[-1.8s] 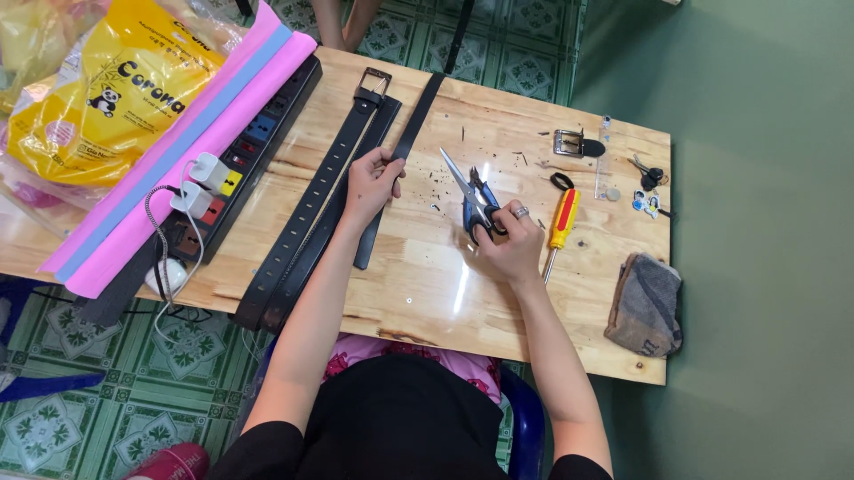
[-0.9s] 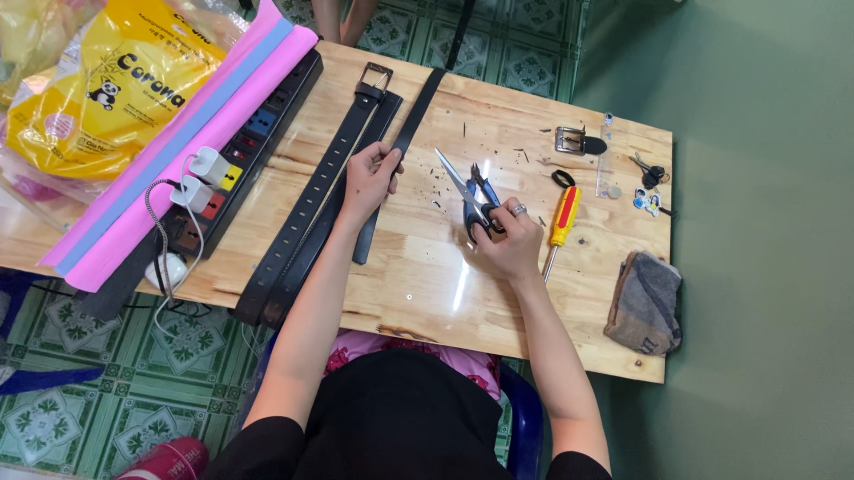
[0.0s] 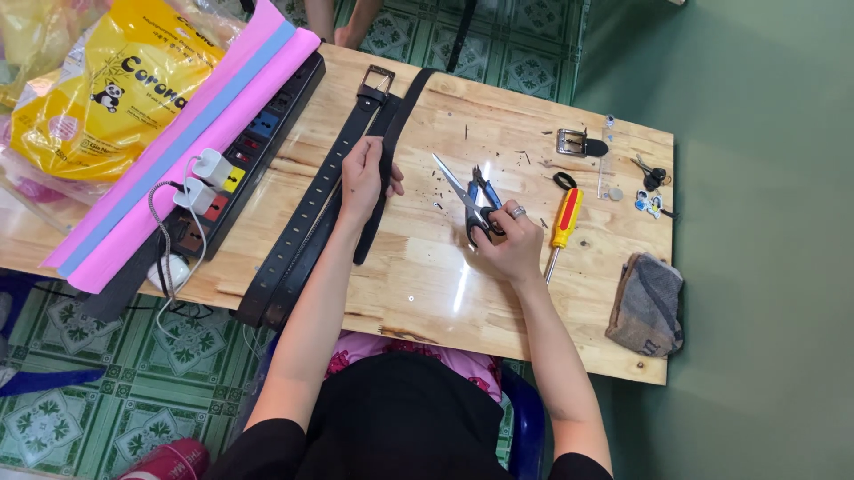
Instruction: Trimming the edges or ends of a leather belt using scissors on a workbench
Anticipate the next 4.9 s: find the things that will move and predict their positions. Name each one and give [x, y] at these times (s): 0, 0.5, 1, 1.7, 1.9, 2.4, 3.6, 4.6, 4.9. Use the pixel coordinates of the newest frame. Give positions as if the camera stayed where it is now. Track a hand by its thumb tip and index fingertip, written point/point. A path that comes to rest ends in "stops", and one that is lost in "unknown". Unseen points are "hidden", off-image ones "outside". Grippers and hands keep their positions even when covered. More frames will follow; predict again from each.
black leather strap without buckle: [388, 152] [398, 155] [417, 158] stops
left hand: [376, 143]/[393, 147] [387, 144]/[400, 156] [411, 174]/[419, 166] stops

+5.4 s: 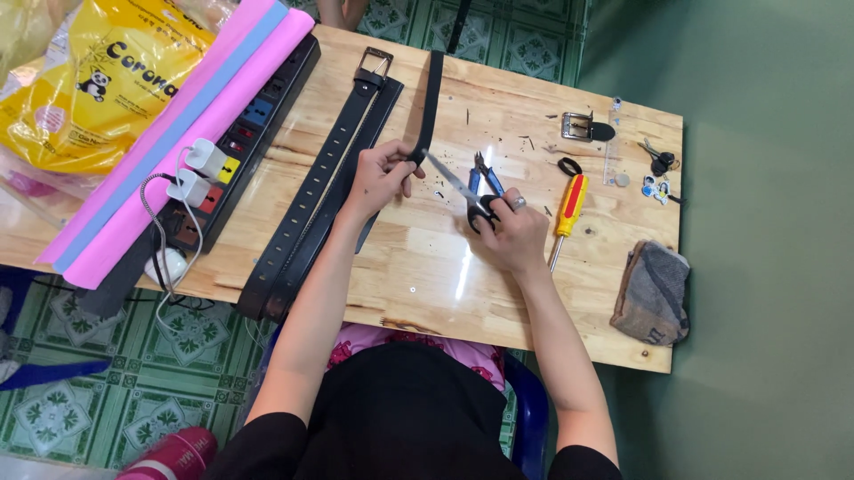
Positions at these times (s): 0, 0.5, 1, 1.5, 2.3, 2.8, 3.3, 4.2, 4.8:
black leather strap without buckle: [422, 147] [419, 145] [419, 146] [419, 146] [422, 146] [426, 149] [420, 148] [420, 148] [400, 142]
left hand: [411, 165]/[420, 162] [411, 165]/[419, 159] [411, 163]/[420, 157] [408, 164]/[417, 159] [414, 162]/[418, 165] [418, 166]/[423, 169] [415, 161]/[424, 155] [415, 164]/[424, 158] [399, 147]/[407, 154]

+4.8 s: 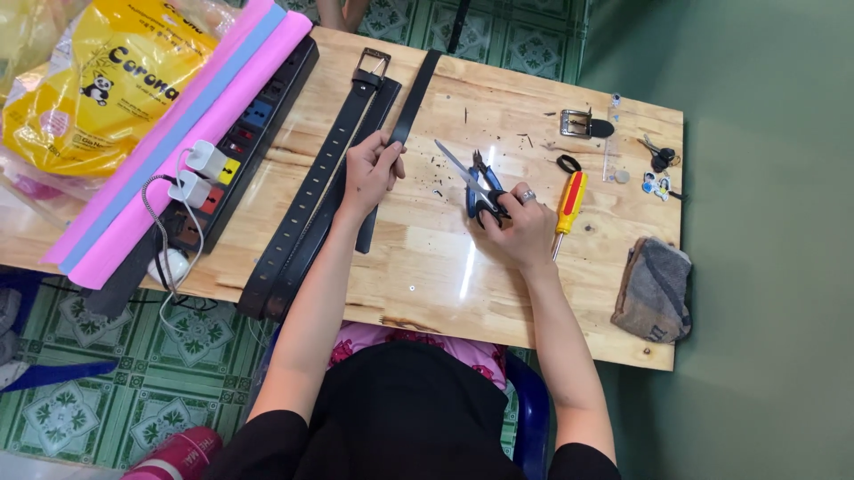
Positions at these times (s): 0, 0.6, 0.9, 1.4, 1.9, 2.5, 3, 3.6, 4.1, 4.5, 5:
black leather strap without buckle: [398, 141] [397, 142] [401, 141] [404, 143] [405, 143] [403, 145] [398, 144] [413, 144] [420, 146] stops
left hand: [397, 146]/[405, 153] [395, 144]/[403, 154] [395, 145]/[407, 156] [401, 152]/[407, 156] [406, 156]/[410, 162] [419, 166]/[412, 150] [416, 157]/[414, 145] [410, 157]/[423, 151] [415, 162]/[428, 161] stops

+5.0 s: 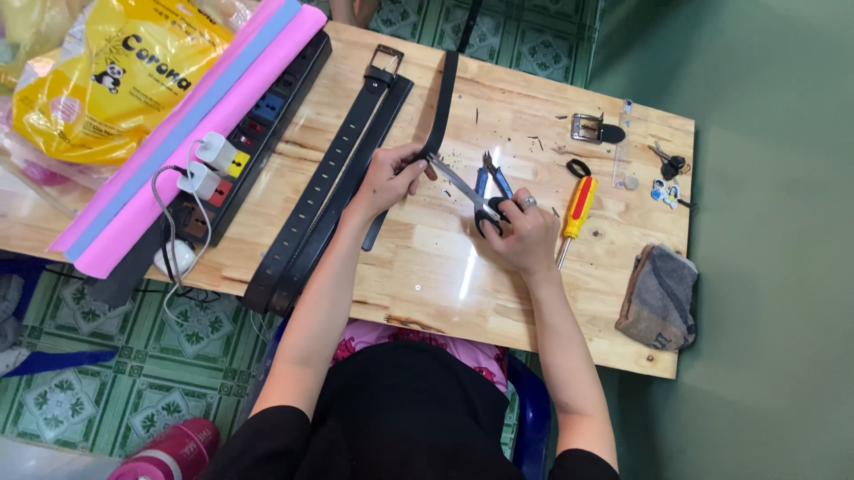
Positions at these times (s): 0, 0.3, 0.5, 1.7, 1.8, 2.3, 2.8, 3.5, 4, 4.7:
black leather strap without buckle: [432, 145] [433, 147] [433, 147] [441, 151] [439, 151] [429, 149] [431, 147] [415, 142] stops
large black-handled scissors: [475, 197] [475, 195] [479, 188] [473, 195] [475, 193] [478, 194] [476, 193] [489, 181] stops
left hand: [424, 163]/[438, 156] [423, 166]/[436, 170] [426, 163]/[440, 161] [431, 170]/[442, 177] [430, 170]/[444, 178] [421, 166]/[436, 160] [422, 168]/[432, 176] [415, 147]/[422, 157] [412, 145]/[420, 157] [417, 152]/[420, 155]

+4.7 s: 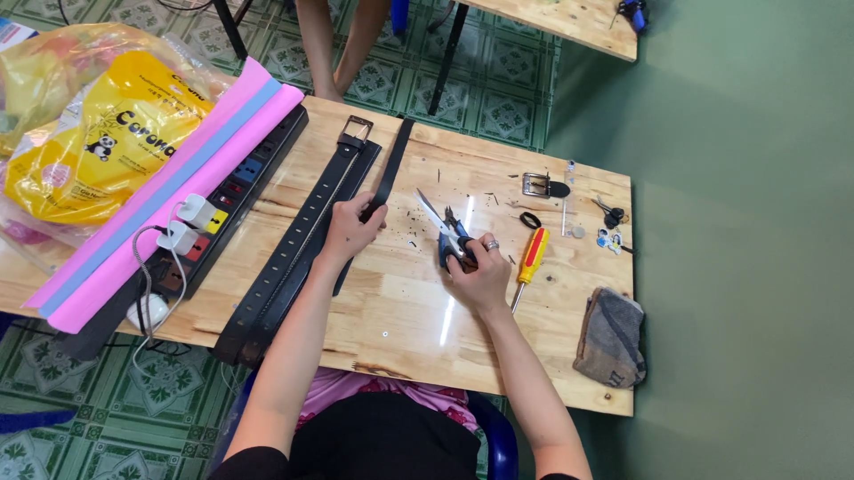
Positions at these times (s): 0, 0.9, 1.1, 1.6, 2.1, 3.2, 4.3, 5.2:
large black-handled scissors: [446, 231] [436, 244] [445, 236] [439, 238] [439, 238] [433, 245] [438, 239] [438, 237]
left hand: [382, 210]/[385, 213] [390, 205]/[395, 213] [402, 219]/[398, 204] [406, 221]/[397, 205] [401, 219]/[402, 208] [391, 212]/[393, 203] [390, 204]/[378, 192] [392, 208]/[383, 194]

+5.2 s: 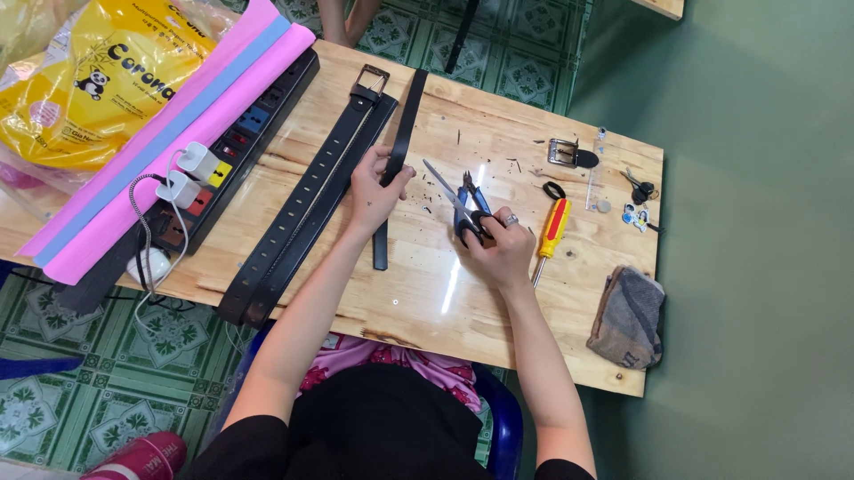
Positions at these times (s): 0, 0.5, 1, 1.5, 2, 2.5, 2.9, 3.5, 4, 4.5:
black leather strap without buckle: [395, 163] [397, 166] [395, 165] [391, 164] [391, 163] [395, 166] [384, 163] [384, 160] [393, 166] [373, 157]
left hand: [410, 169]/[401, 154] [422, 173]/[406, 152] [420, 173]/[404, 152] [417, 171]/[399, 147] [416, 171]/[398, 147] [427, 180]/[405, 148] [418, 170]/[397, 144] [398, 152]/[394, 145] [429, 184]/[402, 151] [394, 150]/[383, 140]

